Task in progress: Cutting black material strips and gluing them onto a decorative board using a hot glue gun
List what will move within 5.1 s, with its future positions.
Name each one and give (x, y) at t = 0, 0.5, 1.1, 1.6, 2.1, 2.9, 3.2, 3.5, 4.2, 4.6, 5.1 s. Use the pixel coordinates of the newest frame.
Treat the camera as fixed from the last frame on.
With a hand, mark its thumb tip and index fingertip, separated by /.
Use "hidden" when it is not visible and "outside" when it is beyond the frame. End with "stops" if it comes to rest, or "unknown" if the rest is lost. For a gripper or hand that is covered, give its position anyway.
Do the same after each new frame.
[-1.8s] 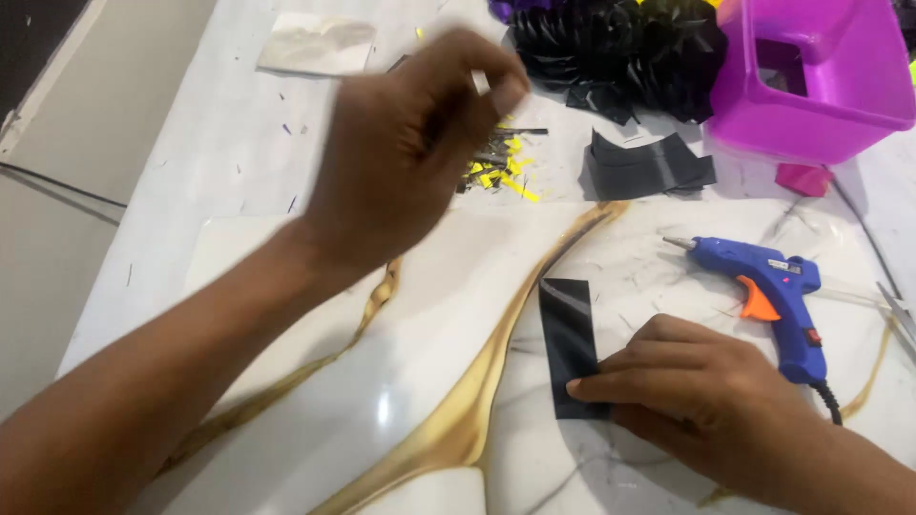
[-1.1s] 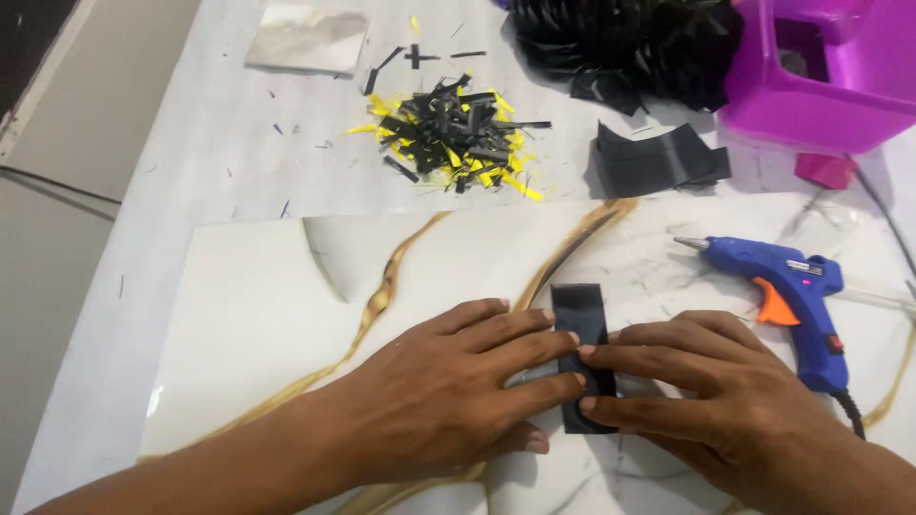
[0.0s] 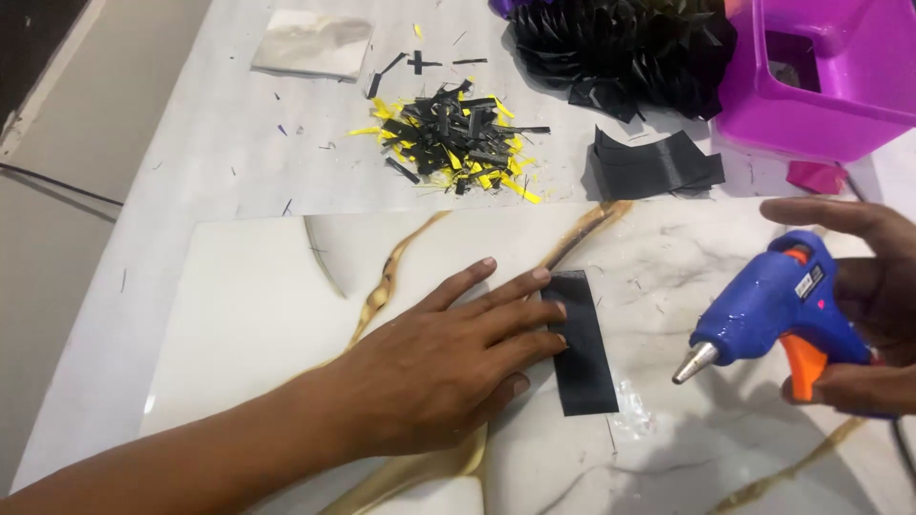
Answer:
blue hot glue gun: (787, 303) (712, 312) (758, 318) (716, 340) (710, 342) (706, 340) (706, 340) (707, 340) (707, 347) (709, 352) (710, 360)
left hand: (521, 378)/(560, 345) (506, 342)/(530, 300) (507, 343)/(541, 314) (507, 359)/(560, 340) stops
right hand: (801, 393)/(774, 205) (760, 381)/(828, 252) (732, 372)/(719, 370) (700, 376)/(708, 400) (694, 376)/(747, 407) (692, 375)/(741, 404) (690, 374)/(744, 406) (692, 376)/(748, 404) (692, 381)/(767, 412) (697, 388)/(689, 389) (694, 398)/(717, 416)

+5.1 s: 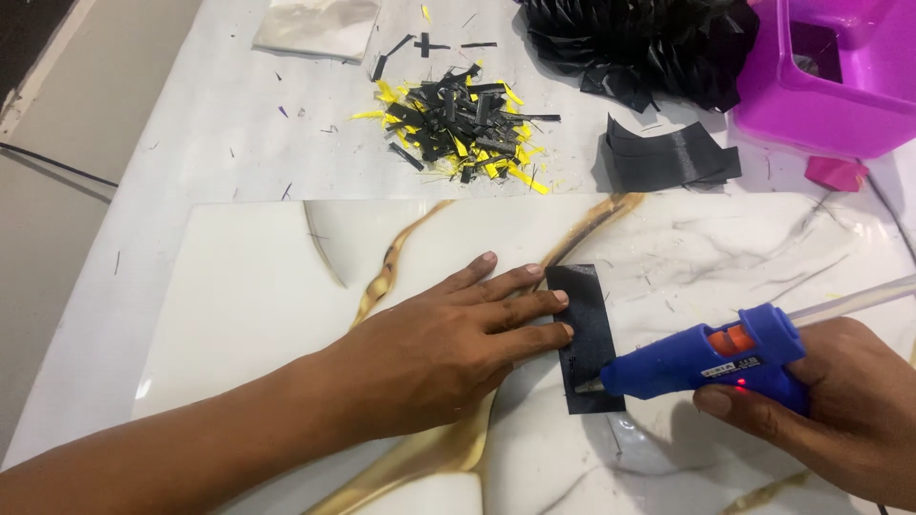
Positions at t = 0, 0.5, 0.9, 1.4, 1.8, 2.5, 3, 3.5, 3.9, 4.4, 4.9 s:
right hand: (701, 397)/(725, 415) (704, 398)/(726, 411) (705, 381)/(722, 404) (708, 378)/(680, 366) (708, 390)/(668, 357) (708, 374)/(694, 375) (714, 391)/(681, 376) (709, 395)/(677, 377) (708, 398)/(692, 399) (711, 396)/(719, 406) (698, 381)/(799, 413)

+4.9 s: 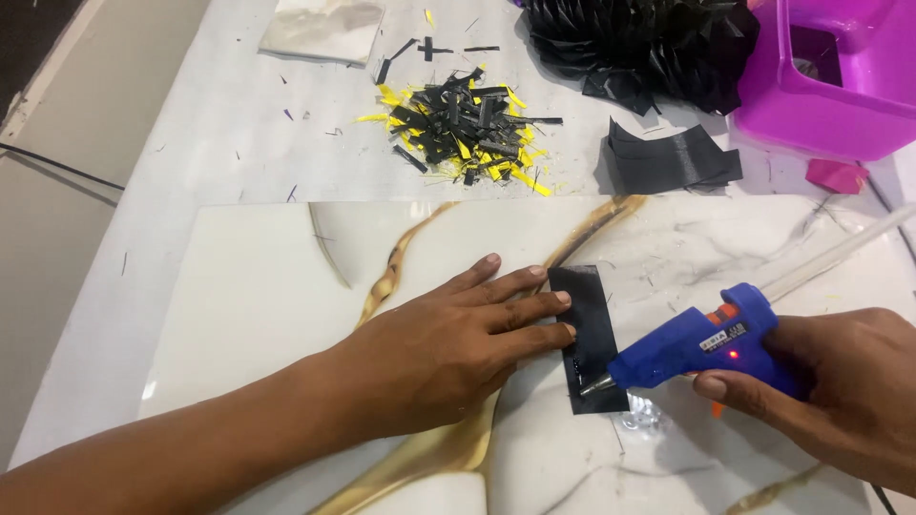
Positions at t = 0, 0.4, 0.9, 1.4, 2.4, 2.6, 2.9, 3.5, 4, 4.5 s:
blue hot glue gun: (719, 345) (724, 369) (766, 285) stops
left hand: (516, 350)/(569, 334) (512, 352)/(568, 335) (508, 351)/(568, 331) (504, 353)/(564, 339) (501, 352)/(562, 339) (504, 353)/(560, 339) (503, 352)/(559, 340) (508, 354)/(563, 340) (499, 349)/(564, 339) (555, 391)/(543, 387)
right hand: (701, 381)/(802, 413) (728, 393)/(742, 434) (766, 296)/(850, 358) (679, 418)/(648, 378) (637, 420)/(627, 374) (626, 423)/(605, 368) (609, 427)/(608, 355) (620, 386)/(618, 361) (634, 389)/(618, 374) (626, 379)/(617, 372)

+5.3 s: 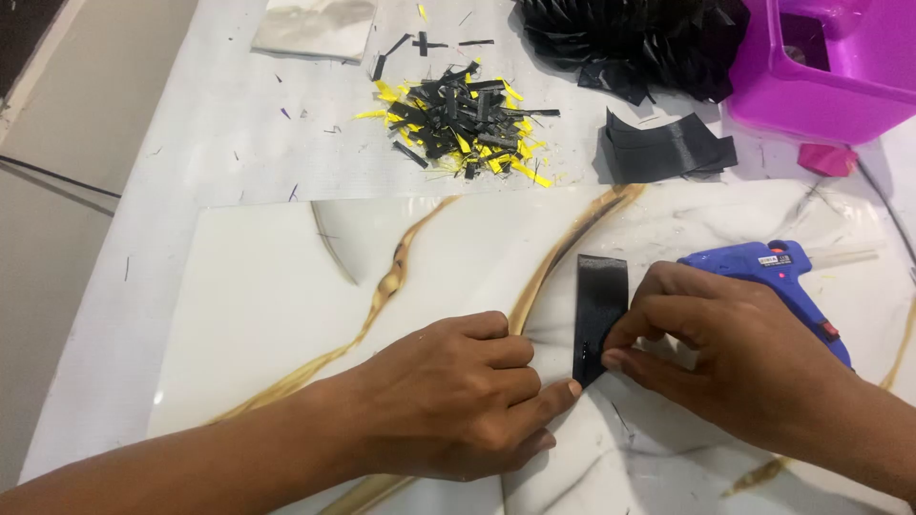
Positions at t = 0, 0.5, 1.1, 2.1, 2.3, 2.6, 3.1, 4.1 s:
left hand: (560, 429)/(567, 386) (555, 437)/(568, 385) (558, 440)/(570, 387) (558, 389)/(596, 368) (559, 407)/(585, 373) (559, 402)/(583, 371) (563, 398)/(576, 368) (562, 382)/(577, 371)
right hand: (613, 359)/(616, 360) (595, 353)/(626, 359) (597, 351)/(640, 362) (596, 348)/(636, 356) (596, 348)/(636, 356) (597, 345)/(640, 355) (596, 346)/(627, 343) (663, 395)/(610, 357)

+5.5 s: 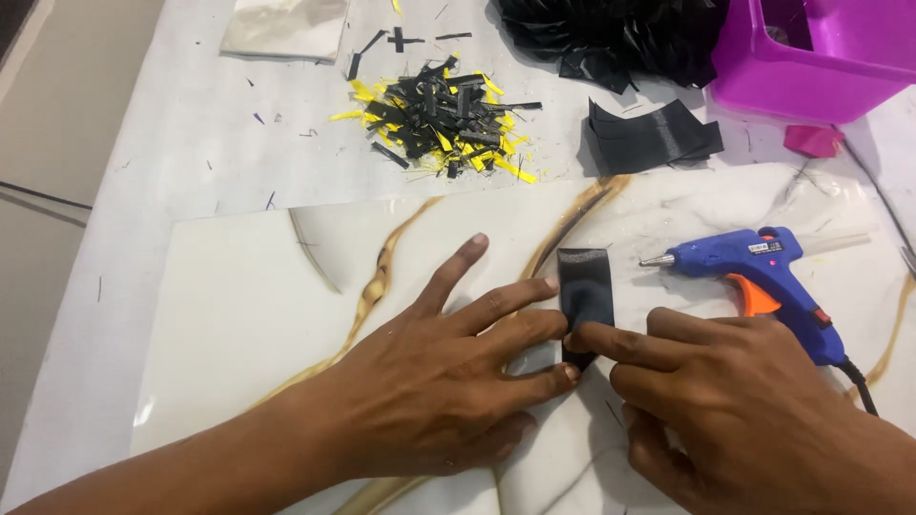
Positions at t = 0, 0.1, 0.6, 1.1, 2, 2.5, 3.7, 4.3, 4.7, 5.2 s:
black ribbon strip: (585, 305) (586, 304) (586, 306) (587, 309) (591, 308) (590, 312) (577, 305) (568, 297) (567, 349) (583, 311)
left hand: (525, 416)/(569, 374) (526, 408)/(568, 375) (527, 411)/(569, 372) (527, 418)/(569, 379) (556, 443)/(573, 402) (529, 436)/(551, 453) (540, 421)/(513, 429) (527, 429)/(521, 431) (527, 423)/(518, 433) (514, 445)/(511, 426)
right hand: (633, 415)/(639, 409) (633, 415)/(644, 416) (665, 432)/(668, 426) (685, 389)/(697, 404) (647, 410)/(673, 422) (674, 376)/(684, 386) (588, 339)/(583, 332) (577, 343)/(578, 323) (579, 338)/(589, 334) (659, 276)/(665, 278)

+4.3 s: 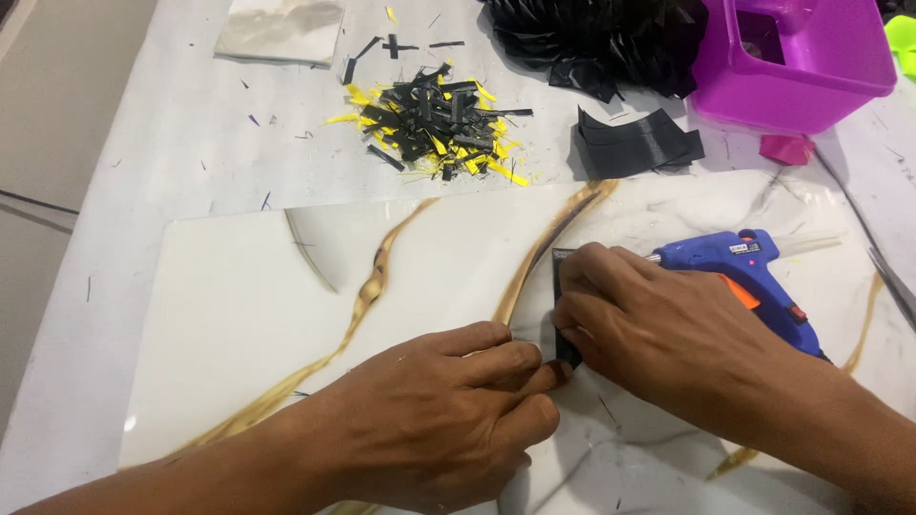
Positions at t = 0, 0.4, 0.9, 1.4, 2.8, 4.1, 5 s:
black ribbon strip: (563, 293) (562, 343) (578, 305) (569, 302) (579, 303) (577, 296) (583, 290)
left hand: (526, 418)/(520, 421) (526, 412)/(517, 423) (512, 435)/(510, 417) (520, 448)/(525, 414) (517, 451)/(523, 407) (559, 314)/(533, 323) (559, 311)/(549, 330)
right hand: (571, 338)/(571, 319) (572, 335)/(581, 330) (649, 272)/(654, 275) (578, 335)/(574, 323) (603, 228)/(626, 227) (589, 417)/(567, 344) (588, 411)/(580, 357)

